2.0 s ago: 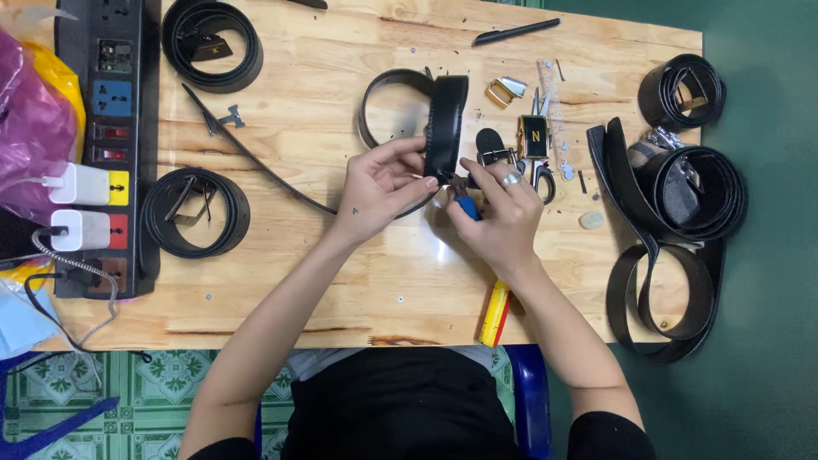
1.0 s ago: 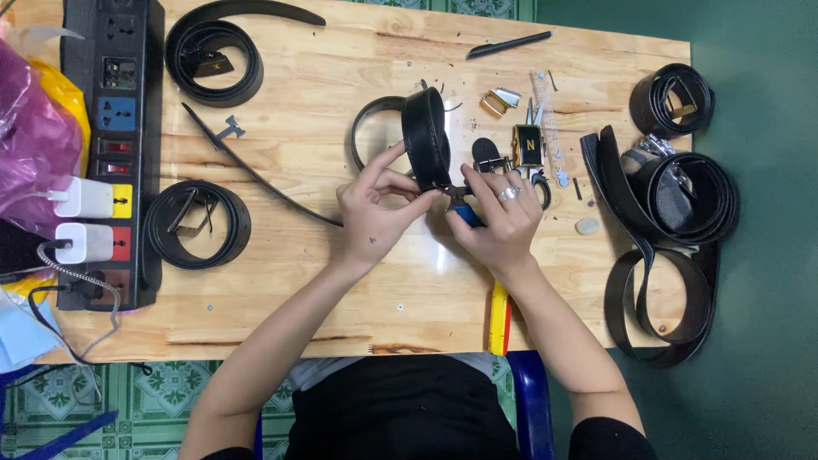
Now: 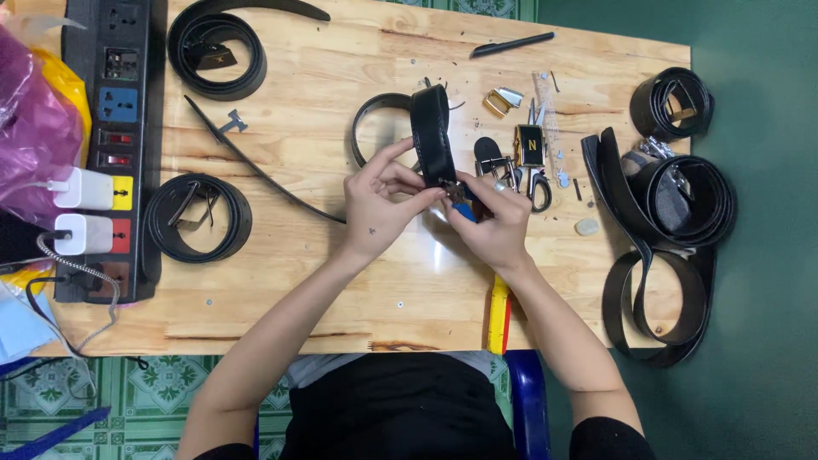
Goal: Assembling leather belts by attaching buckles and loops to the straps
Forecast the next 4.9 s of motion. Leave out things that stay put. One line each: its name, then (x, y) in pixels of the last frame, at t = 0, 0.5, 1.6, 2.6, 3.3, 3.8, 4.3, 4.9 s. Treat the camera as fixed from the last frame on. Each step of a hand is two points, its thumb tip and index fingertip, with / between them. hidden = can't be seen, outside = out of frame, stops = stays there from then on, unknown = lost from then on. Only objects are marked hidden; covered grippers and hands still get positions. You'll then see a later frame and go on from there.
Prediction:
left hand: (441, 192)/(415, 138) (441, 191)/(414, 139) (438, 185)/(425, 162) (420, 164)/(420, 150) (428, 171)/(426, 158) (418, 165)/(420, 152) (422, 168)/(424, 157) (423, 172)/(423, 160)
right hand: (447, 196)/(454, 174) (438, 201)/(442, 186) (450, 191)/(457, 169) stops

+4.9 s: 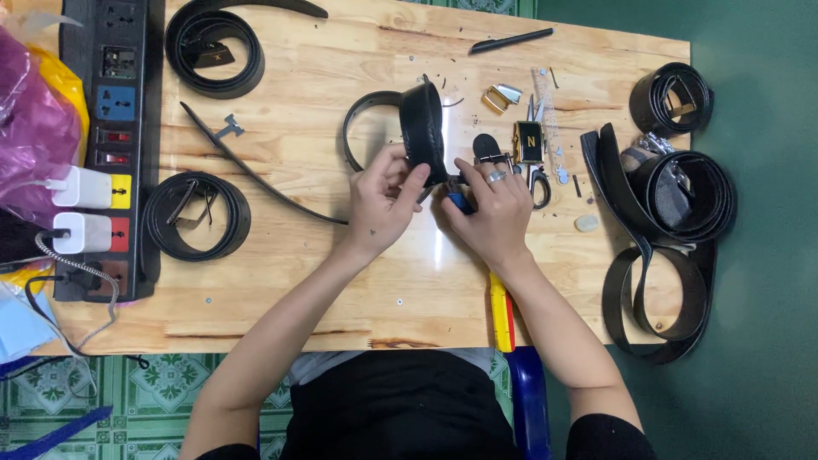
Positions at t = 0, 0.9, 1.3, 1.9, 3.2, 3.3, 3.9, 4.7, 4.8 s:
black leather belt strap: (421, 128) (407, 120) (408, 120) (408, 120) (431, 130) stops
blue-handled cutting pliers: (459, 199) (459, 200) (461, 198) (462, 197) (491, 185) stops
left hand: (421, 168)/(421, 156) (407, 151)/(409, 140) (408, 153)/(409, 141) (405, 153)/(408, 145) (442, 191)/(420, 139) (445, 193)/(422, 141) (438, 187)/(425, 137) (457, 199)/(438, 143) (453, 197)/(437, 143)
right hand: (449, 191)/(456, 163) (450, 191)/(455, 162) (451, 190)/(454, 163) (453, 187)/(458, 160) (456, 188)/(471, 159) (457, 189)/(470, 164) (456, 191)/(469, 171) (465, 194)/(474, 169) (463, 195)/(472, 170)

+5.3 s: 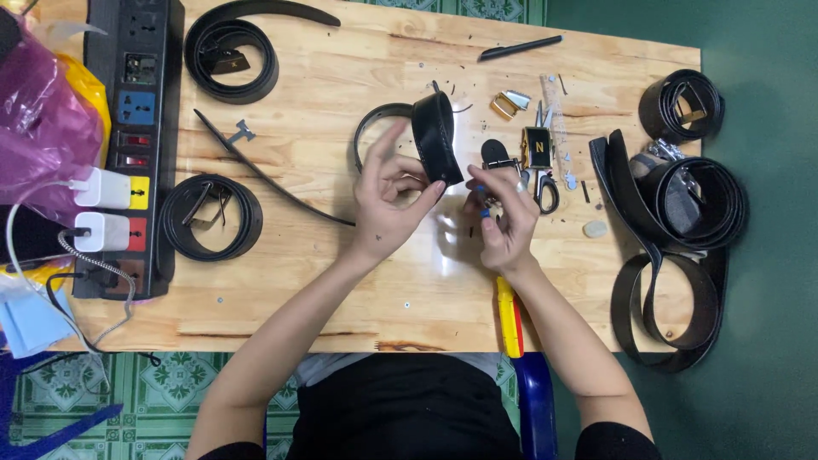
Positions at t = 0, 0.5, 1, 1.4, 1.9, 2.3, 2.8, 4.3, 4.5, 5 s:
black leather belt strap: (432, 133) (423, 130) (400, 135) (400, 135) (399, 134) (401, 138) (406, 141) (399, 134) (400, 135) (405, 129)
blue-handled cutting pliers: (484, 201) (474, 200) (470, 192) (471, 193) (470, 191) (469, 192) (468, 194) (474, 200) (474, 199) (469, 194)
left hand: (440, 183)/(404, 124) (436, 179)/(420, 147) (436, 178)/(419, 170) (433, 176)/(420, 171) (431, 177)/(416, 172) (431, 172)/(419, 187) (430, 172)/(423, 190) (425, 166)/(418, 166) stops
right hand: (480, 212)/(473, 167) (457, 205)/(457, 174) (452, 196)/(453, 181) (454, 193)/(454, 180) (452, 192)/(453, 179) (451, 193)/(451, 183) (449, 193)/(450, 181) (453, 195)/(454, 182) (452, 195)/(455, 183) (449, 193)/(448, 184)

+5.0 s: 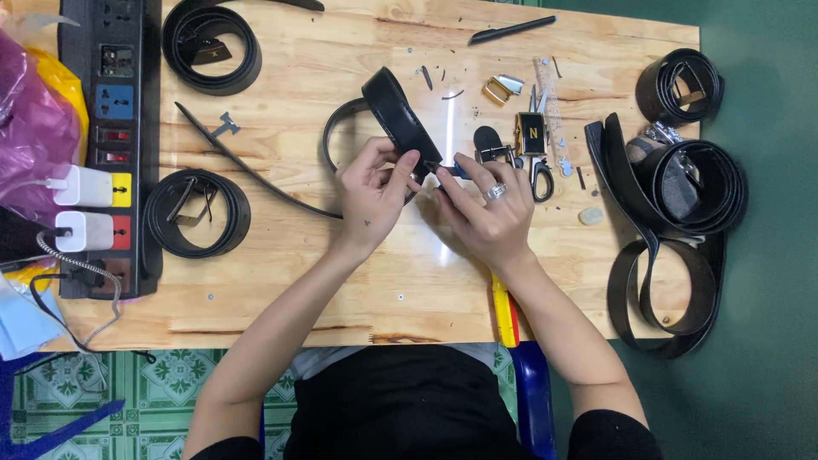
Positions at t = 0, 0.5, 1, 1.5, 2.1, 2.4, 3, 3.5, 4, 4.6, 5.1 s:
black leather belt strap: (392, 116) (392, 115) (390, 116) (393, 118) (396, 125) (401, 127) (390, 121) (391, 121) (392, 121) (405, 129) (405, 129)
left hand: (413, 152)/(410, 150) (411, 151)/(410, 150) (410, 151)/(409, 151) (414, 157)/(409, 152) (425, 163)/(418, 167) (430, 166)/(421, 172) (414, 155)/(410, 154) (413, 155)/(407, 154) (421, 163)/(415, 159) (429, 167)/(423, 175) (430, 168)/(422, 179)

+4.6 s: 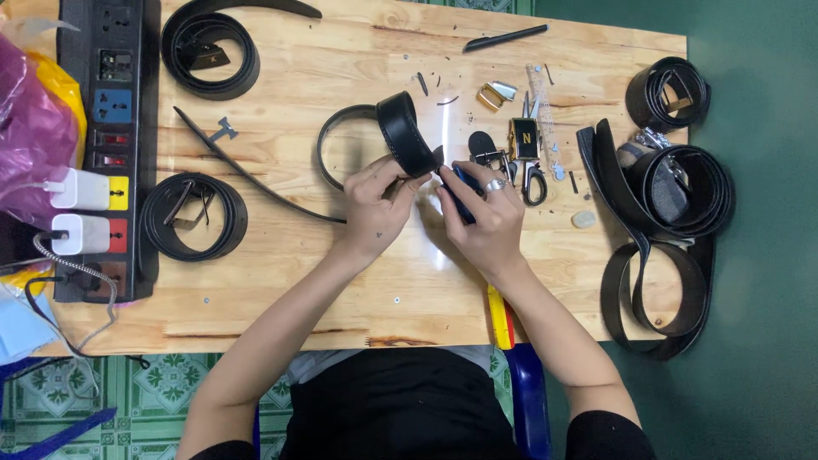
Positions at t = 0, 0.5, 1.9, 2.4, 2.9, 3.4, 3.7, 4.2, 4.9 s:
black leather belt strap: (401, 132) (402, 132) (382, 122) (378, 120) (376, 132) (371, 125) (375, 128) (379, 127) (386, 132)
blue-handled cutting pliers: (464, 193) (465, 193) (462, 191) (452, 188) (474, 171) (482, 164) (498, 163) (561, 185) (570, 199)
yellow and red screwdriver: (500, 313) (500, 313) (500, 313) (500, 313) (500, 313) (500, 313) (500, 313) (500, 313) (480, 261)
left hand: (426, 170)/(419, 177) (426, 170)/(418, 181) (416, 160)/(402, 150) (422, 163)/(392, 146) (425, 174)/(392, 150) (415, 163)/(407, 158) (418, 166)/(415, 148) (424, 172)/(417, 156) (432, 184)/(414, 133)
right hand: (440, 186)/(442, 172) (441, 186)/(440, 172) (439, 188)/(441, 170) (434, 188)/(434, 176) (443, 169)/(446, 156) (455, 166)/(460, 148) (484, 154)/(497, 136) (556, 180)/(572, 179) (469, 264)/(475, 234)

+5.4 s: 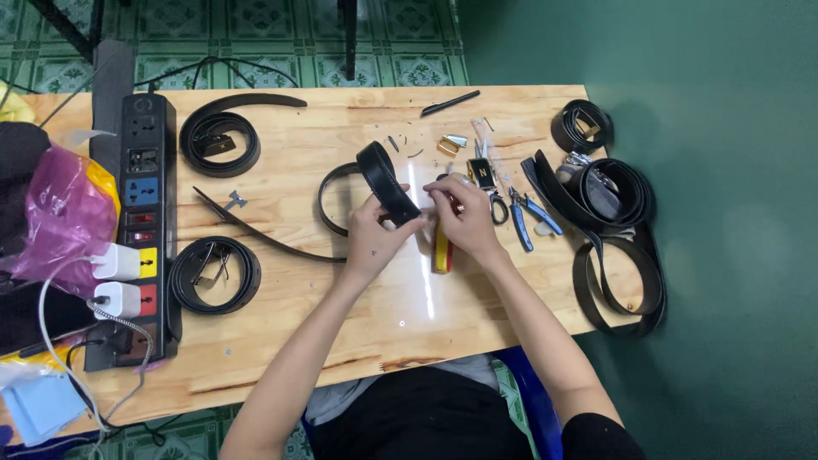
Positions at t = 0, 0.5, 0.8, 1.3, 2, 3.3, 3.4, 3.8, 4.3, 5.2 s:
yellow and red screwdriver: (444, 236) (456, 219) stops
metal pin buckle with black leather tab: (454, 190) (454, 190) (454, 190) (454, 190) (463, 192) (436, 197) (440, 196) (439, 194) (426, 196) (427, 197)
left hand: (425, 222)/(408, 185) (416, 212)/(410, 200) (410, 202)/(400, 195) (421, 207)/(408, 201) (422, 209)/(409, 203) (415, 198)/(374, 178) (419, 201)/(399, 188) (420, 205)/(412, 198) (409, 200)/(406, 193) (417, 208)/(414, 196)
right hand: (432, 195)/(423, 193) (424, 206)/(423, 207) (487, 176)/(477, 185) (486, 173)/(484, 167) (473, 193)/(475, 188) (455, 185)/(455, 175) (460, 180)/(460, 171) (459, 181)/(460, 173) (439, 203)/(432, 198) (435, 201)/(446, 196)

